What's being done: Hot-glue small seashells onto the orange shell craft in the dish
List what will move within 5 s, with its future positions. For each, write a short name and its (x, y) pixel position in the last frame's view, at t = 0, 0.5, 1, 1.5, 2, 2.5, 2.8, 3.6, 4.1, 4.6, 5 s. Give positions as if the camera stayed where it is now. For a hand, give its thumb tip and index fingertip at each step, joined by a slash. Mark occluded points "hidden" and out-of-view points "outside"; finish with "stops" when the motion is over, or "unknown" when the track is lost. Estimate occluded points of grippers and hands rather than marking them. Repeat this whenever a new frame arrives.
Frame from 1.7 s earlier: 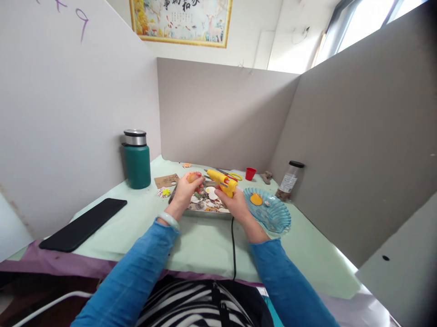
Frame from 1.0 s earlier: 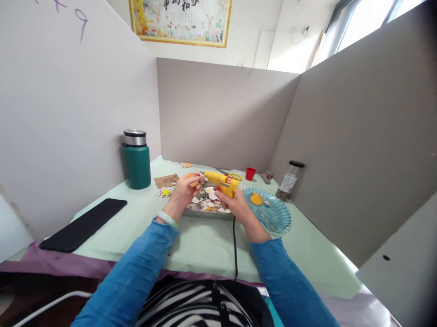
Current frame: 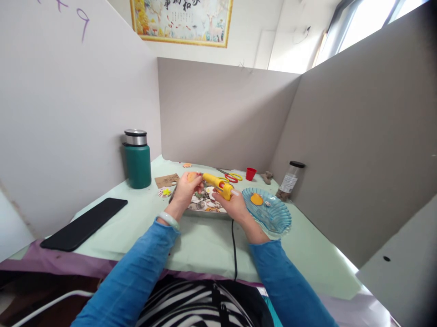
yellow hot glue gun: (220, 184) (219, 184) (220, 184) (220, 183) (214, 197) (214, 202) stops
orange shell craft: (192, 177) (193, 177) (194, 178) (195, 178) (195, 177) (205, 182) (209, 187) stops
left hand: (205, 176)/(198, 176) (204, 177)/(196, 176) (202, 177)/(197, 176) (204, 177)/(198, 176) (204, 177)/(197, 174) (214, 183)/(208, 180) (211, 178)/(209, 179) (211, 181)/(212, 183) (211, 181)/(214, 183) (211, 181)/(212, 181) (215, 183)/(214, 183)
right hand: (213, 193)/(214, 191) (212, 193)/(214, 191) (212, 193)/(214, 192) (213, 192)/(214, 190) (214, 202)/(217, 197) (216, 187)/(214, 190) (219, 187)/(218, 192) stops

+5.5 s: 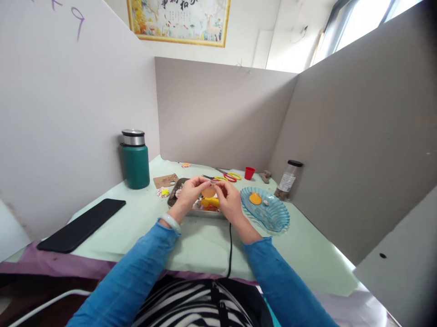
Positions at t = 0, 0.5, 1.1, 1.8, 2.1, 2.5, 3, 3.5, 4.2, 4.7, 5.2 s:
orange shell craft: (208, 191) (210, 192) (209, 192) (211, 190) (211, 192) (209, 192) (210, 192) (210, 189) (207, 188) (202, 186) (200, 184)
left hand: (213, 182)/(210, 184) (214, 184)/(212, 185) (211, 181)/(212, 184) (211, 180)/(216, 180) (214, 184)/(216, 182) (214, 184)/(216, 183) (217, 187)/(218, 183) (216, 187)/(217, 184) (216, 186)/(215, 185) (210, 182)/(208, 184) (205, 179)/(203, 182)
right hand: (216, 186)/(214, 187) (218, 186)/(217, 187) (216, 186)/(216, 185) (220, 185)/(218, 185) (219, 186)/(217, 185) (217, 186)/(214, 186) (218, 186)/(215, 186) (219, 185)/(217, 186) (217, 186)/(216, 184) (211, 201)/(216, 197) unknown

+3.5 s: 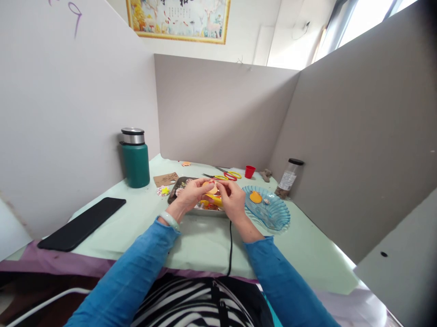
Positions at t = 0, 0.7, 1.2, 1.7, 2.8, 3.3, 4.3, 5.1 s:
yellow hot glue gun: (213, 200) (213, 200) (212, 199) hidden (220, 181) stops
orange shell craft: (210, 188) (208, 187) (203, 185) (200, 183) stops
left hand: (216, 185)/(218, 183) (216, 185)/(216, 183) (210, 180)/(208, 182) (205, 178)/(203, 180) stops
right hand: (219, 184)/(217, 185) (217, 185)/(216, 182) (212, 200)/(216, 196) unknown

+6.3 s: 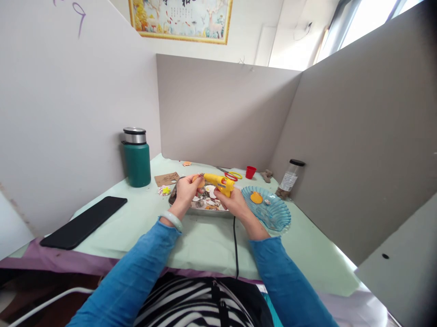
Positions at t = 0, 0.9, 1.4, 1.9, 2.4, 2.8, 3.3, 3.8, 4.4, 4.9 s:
yellow hot glue gun: (221, 182) (221, 182) (222, 182) (221, 182) (221, 182) (221, 182) (221, 182) (217, 193) (214, 200) (214, 200)
orange shell craft: (198, 181) (195, 179) (195, 178) (195, 178) (199, 181) (199, 181) (199, 182) (197, 180) (205, 183) (209, 183)
left hand: (204, 177)/(204, 179) (200, 176)/(199, 178) (199, 175)/(199, 176) (199, 175)/(199, 174) (206, 176)/(204, 181) (207, 177)/(205, 180) (207, 177)/(203, 183) (203, 176)/(201, 178) (215, 182)/(213, 184) (215, 182)/(213, 180)

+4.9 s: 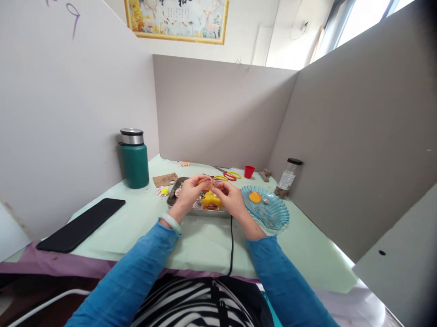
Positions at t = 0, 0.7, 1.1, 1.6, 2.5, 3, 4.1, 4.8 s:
orange shell craft: (208, 183) (215, 186) (213, 187) (215, 191) (216, 192) (216, 193) (217, 190) (220, 183)
left hand: (213, 182)/(211, 180) (218, 189)/(217, 183) (215, 186)/(212, 184) (215, 185)/(212, 191) (215, 186)/(213, 192) (216, 189)/(213, 193) (214, 187)/(213, 191) (215, 186)/(214, 182)
right hand: (213, 188)/(214, 191) (218, 190)/(217, 192) (216, 190)/(218, 195) (221, 188)/(223, 193) (220, 188)/(223, 193) (219, 188)/(222, 193) (220, 186)/(223, 192) (223, 182)/(224, 184)

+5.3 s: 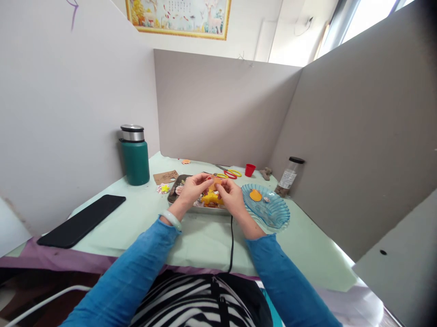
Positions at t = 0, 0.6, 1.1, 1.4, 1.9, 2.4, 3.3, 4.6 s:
left hand: (216, 180)/(214, 179) (215, 181)/(214, 182) (209, 176)/(209, 179) (208, 173)/(208, 181) (212, 178)/(213, 180) (213, 182)/(214, 182) (215, 185)/(216, 183) (216, 185)/(216, 183)
right hand: (217, 184)/(218, 187) (221, 184)/(221, 187) (213, 188)/(217, 176) (219, 184)/(217, 183) (221, 180)/(222, 188) (220, 180)/(221, 186) (220, 186)/(222, 184) (223, 186)/(223, 184)

